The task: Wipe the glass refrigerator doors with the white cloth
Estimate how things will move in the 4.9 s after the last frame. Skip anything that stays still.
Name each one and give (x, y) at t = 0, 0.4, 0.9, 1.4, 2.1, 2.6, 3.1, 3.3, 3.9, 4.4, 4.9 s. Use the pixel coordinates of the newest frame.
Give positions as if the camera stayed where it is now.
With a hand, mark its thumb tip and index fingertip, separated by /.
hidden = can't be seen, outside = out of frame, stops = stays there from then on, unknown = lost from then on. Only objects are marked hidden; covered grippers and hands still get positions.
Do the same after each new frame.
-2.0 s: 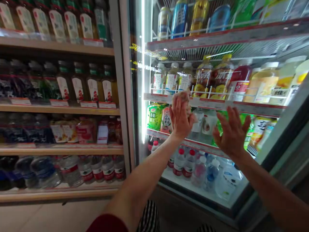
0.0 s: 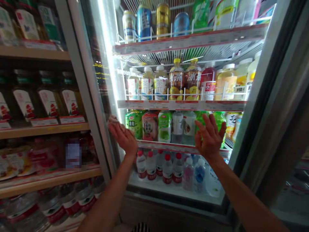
white cloth: (116, 125) (121, 128) (135, 125) (132, 124) (129, 123) (124, 123) (164, 127) (145, 121) (154, 116) (180, 131) (174, 137)
left hand: (135, 132)/(126, 122) (140, 137)/(134, 127) (149, 136)/(146, 126) unknown
right hand: (198, 132)/(196, 122) (199, 132)/(195, 123) (199, 133)/(195, 125) (200, 134)/(195, 125) (200, 133)/(195, 126) (200, 133)/(196, 126) (199, 134)/(196, 124) (205, 132)/(208, 119) (211, 132)/(217, 118) unknown

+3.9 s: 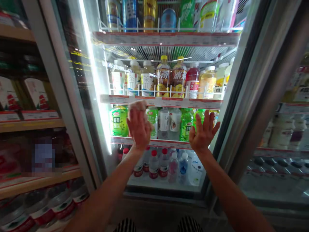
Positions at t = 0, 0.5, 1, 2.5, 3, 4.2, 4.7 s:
white cloth: (139, 111) (165, 127) (158, 133) (111, 118) (138, 122) (125, 110) (174, 111)
left hand: (149, 127)/(146, 115) (157, 136)/(161, 126) (153, 140)/(157, 131) (126, 130)/(119, 119) (137, 132)/(136, 121) (140, 123)/(133, 110) (165, 121)/(171, 109)

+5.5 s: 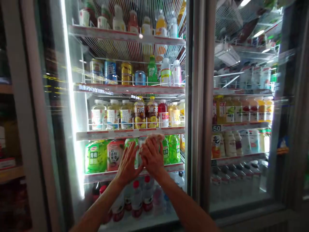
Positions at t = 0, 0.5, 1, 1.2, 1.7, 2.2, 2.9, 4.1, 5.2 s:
white cloth: (154, 143) (157, 156) (174, 152) (170, 149) (164, 141) (180, 130) (159, 130) (129, 127) (117, 129)
left hand: (143, 159)/(138, 146) (138, 160)/(135, 149) (138, 160)/(136, 149) (138, 160)/(137, 149) (135, 158)/(135, 147) (124, 147)/(119, 136) (122, 149)/(118, 137) (99, 143)/(87, 133) (107, 140)/(98, 129)
right hand: (142, 155)/(141, 145) (158, 167)/(155, 158) (168, 162)/(167, 153) (166, 161)/(165, 153) (165, 150)/(164, 140) (168, 140)/(170, 131) (155, 139)/(155, 129) (130, 138)/(125, 127) (115, 144)/(108, 132)

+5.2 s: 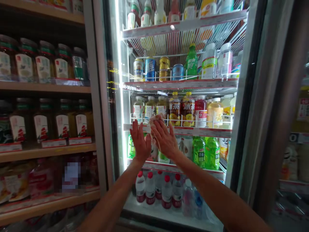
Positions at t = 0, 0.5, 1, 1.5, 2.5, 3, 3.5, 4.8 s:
white cloth: (157, 124) (144, 117) (136, 116) (127, 116) (144, 111) (145, 112) (152, 118) (125, 114)
left hand: (149, 134)/(143, 123) (148, 123)/(143, 111) (148, 124)/(140, 113) (139, 122)/(130, 110) (150, 122)/(151, 111) (150, 121)/(144, 107) (154, 128)/(155, 116) (140, 121)/(130, 109)
right hand: (155, 138)/(150, 126) (191, 127)/(195, 113) (191, 128)/(194, 114) (191, 128)/(195, 114) (193, 128)/(195, 116) stops

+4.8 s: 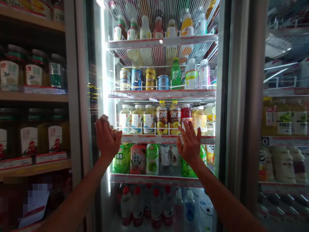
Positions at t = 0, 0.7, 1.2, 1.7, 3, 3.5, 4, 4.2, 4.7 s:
white cloth: (106, 125) (133, 128) (114, 123) (102, 127) (130, 129) (147, 132) (190, 131) (179, 142) (217, 136)
left hand: (124, 132)/(112, 120) (132, 138)/(131, 124) (128, 135)/(120, 123) (123, 135)/(113, 123) (140, 141)/(133, 127) (138, 150)/(131, 137) (139, 149)/(131, 137) (140, 149)/(132, 137) (144, 156)/(142, 146)
right hand: (179, 138)/(178, 127) (179, 138)/(178, 127) (180, 139)/(178, 129) (180, 139)/(178, 129) (181, 138)/(179, 128) (141, 149)/(139, 139) (182, 148)/(181, 136) (181, 152)/(178, 141) (198, 150)/(199, 139)

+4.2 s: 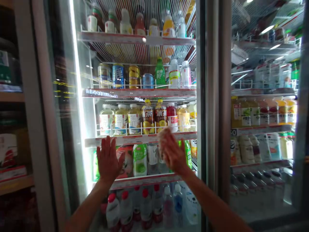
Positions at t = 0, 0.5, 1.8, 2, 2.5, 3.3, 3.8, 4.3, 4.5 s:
white cloth: (165, 139) (198, 131) (190, 131) (162, 143) (196, 136) (186, 131) (153, 152) (155, 137) (150, 127)
left hand: (125, 151)/(115, 139) (130, 158)/(127, 147) (134, 162)/(132, 151) (134, 162)/(132, 152) (134, 162)/(132, 151) (134, 164)/(132, 152) (133, 164)/(132, 152) (131, 165)/(132, 153) (119, 164)/(117, 151)
right hand: (168, 149)/(164, 139) (183, 145)/(183, 135) (177, 146)/(178, 134) (166, 153)/(163, 143) (185, 151)/(186, 141) (176, 153)/(174, 142) (161, 158)/(154, 150) (158, 148)/(151, 139) (149, 145)/(144, 135)

